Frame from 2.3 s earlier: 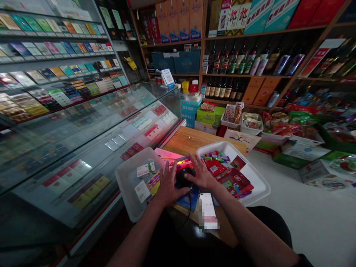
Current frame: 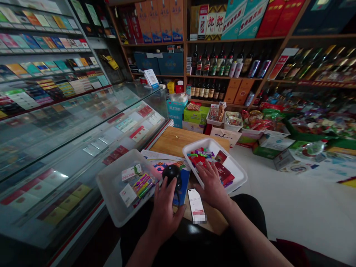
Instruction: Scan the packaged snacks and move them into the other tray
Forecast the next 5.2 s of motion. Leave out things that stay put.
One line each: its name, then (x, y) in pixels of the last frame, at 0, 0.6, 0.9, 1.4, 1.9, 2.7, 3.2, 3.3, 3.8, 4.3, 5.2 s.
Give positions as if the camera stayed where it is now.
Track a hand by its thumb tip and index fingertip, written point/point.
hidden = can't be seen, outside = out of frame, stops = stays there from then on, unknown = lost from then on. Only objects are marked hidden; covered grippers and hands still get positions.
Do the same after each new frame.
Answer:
green candy stick with blue end: hidden hidden (209, 177) (211, 176) (205, 168) hidden hidden hidden hidden (167, 166) (145, 192)
left hand: (181, 203)/(176, 180) (203, 206)/(203, 179) (208, 198)/(209, 173) (213, 187)/(215, 170) (207, 180)/(206, 165) (171, 178)/(160, 159) (167, 182)/(157, 162) (167, 183)/(157, 163) (168, 183)/(158, 163) (168, 185)/(159, 165) (147, 197)/(132, 179)
right hand: (198, 184)/(195, 165) (217, 179)/(209, 172) (220, 175)/(215, 173) (221, 175)/(217, 174) (215, 170)/(211, 168) (177, 168)/(175, 155) (171, 169)/(172, 157) (171, 169)/(172, 157) (172, 168)/(172, 156) (172, 165)/(172, 157) (147, 186)/(148, 164)

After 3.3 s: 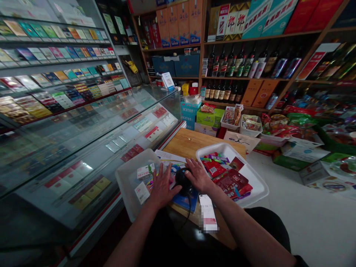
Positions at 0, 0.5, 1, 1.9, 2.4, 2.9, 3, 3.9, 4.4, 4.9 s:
green candy stick with blue end: hidden hidden (179, 168) (158, 191) (145, 196) stops
left hand: (180, 186)/(171, 165) (181, 185)/(172, 165) (181, 188)/(173, 166) (161, 197)/(148, 179) (145, 221)/(132, 204) (167, 233)/(153, 214) (174, 240)/(163, 217) (227, 225)/(224, 197) (223, 216)/(221, 191) (227, 216)/(224, 193)
right hand: (185, 172)/(186, 159) (186, 171)/(186, 159) (186, 168)/(186, 159) (163, 187)/(163, 165) (168, 212)/(163, 190) (193, 226)/(188, 207) (197, 229)/(193, 208) (248, 198)/(244, 191) (241, 192)/(239, 190) (237, 193)/(230, 192)

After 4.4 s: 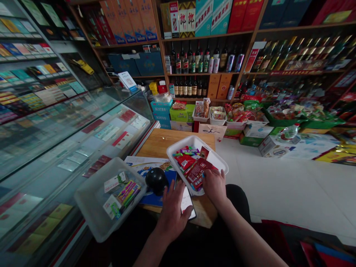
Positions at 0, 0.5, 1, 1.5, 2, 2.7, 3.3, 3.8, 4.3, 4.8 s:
red and blue candy stick: hidden hidden hidden hidden (193, 181) (177, 174) (151, 164) (147, 168) stops
left hand: (189, 205)/(185, 183) (194, 204)/(190, 184) (191, 205)/(188, 186) (191, 203)/(191, 182) (189, 199)/(188, 182) (167, 179)/(168, 171) (138, 168)/(136, 161) (133, 172)/(133, 161) stops
right hand: (206, 178)/(205, 177) (202, 180)/(197, 181) (198, 179)/(188, 176) (194, 181)/(190, 182) (197, 176)/(191, 178) (184, 172)/(181, 170) (160, 160)/(156, 153) (155, 162)/(151, 153) (154, 162)/(151, 153) (154, 162)/(147, 154)

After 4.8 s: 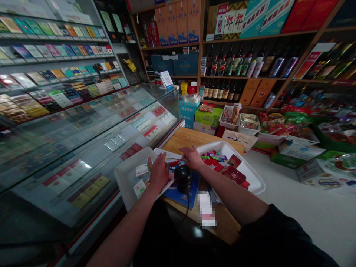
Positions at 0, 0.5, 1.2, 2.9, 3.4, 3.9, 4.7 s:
red and blue candy stick: (175, 163) (176, 164) (162, 167) (154, 176) stops
left hand: (166, 165)/(166, 154) (166, 165)/(167, 154) (154, 168)/(153, 157) (210, 162)/(213, 152) (216, 163)/(217, 156) (217, 161)/(219, 155) (212, 157)/(215, 152)
right hand: (184, 158)/(178, 149) (185, 159)/(179, 149) (173, 159)/(167, 152) (223, 158)/(220, 154) unknown

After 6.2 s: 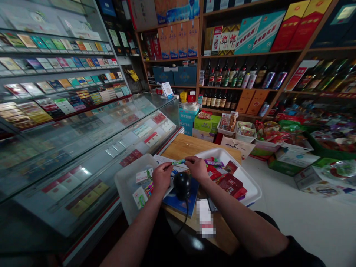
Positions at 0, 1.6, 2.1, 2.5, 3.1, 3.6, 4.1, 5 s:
green candy stick: (178, 162) (171, 168) (151, 187) (157, 187) (157, 187) (157, 187) (157, 187) hidden
dark red snack packet: (228, 185) (228, 185) (228, 185) (228, 185) (228, 185) (225, 189) (227, 187) (195, 163)
right hand: (187, 162)/(185, 160) (178, 172)/(177, 162) (157, 192)/(157, 174) (166, 198)/(164, 178) (225, 185)/(224, 175) (235, 184)/(233, 175) (237, 181)/(233, 175) (209, 164)/(209, 156)

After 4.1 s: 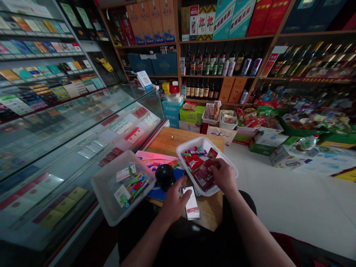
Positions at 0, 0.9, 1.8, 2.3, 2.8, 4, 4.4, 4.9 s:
dark red snack packet: (205, 174) (171, 155) (162, 158) (159, 156) (135, 169) (132, 191) stops
left hand: (190, 191)/(188, 177) (166, 174)/(155, 154) (160, 174)/(149, 159) (156, 173)/(144, 158) (132, 187)/(119, 174) (160, 191)/(156, 175) (183, 191)/(182, 174) (197, 183)/(200, 173)
right hand: (214, 166)/(211, 161) (186, 153)/(187, 146) (173, 159)/(175, 147) (169, 157)/(171, 145) (147, 170)/(148, 156) (181, 170)/(179, 161) (212, 163)/(211, 160) (216, 165)/(215, 163)

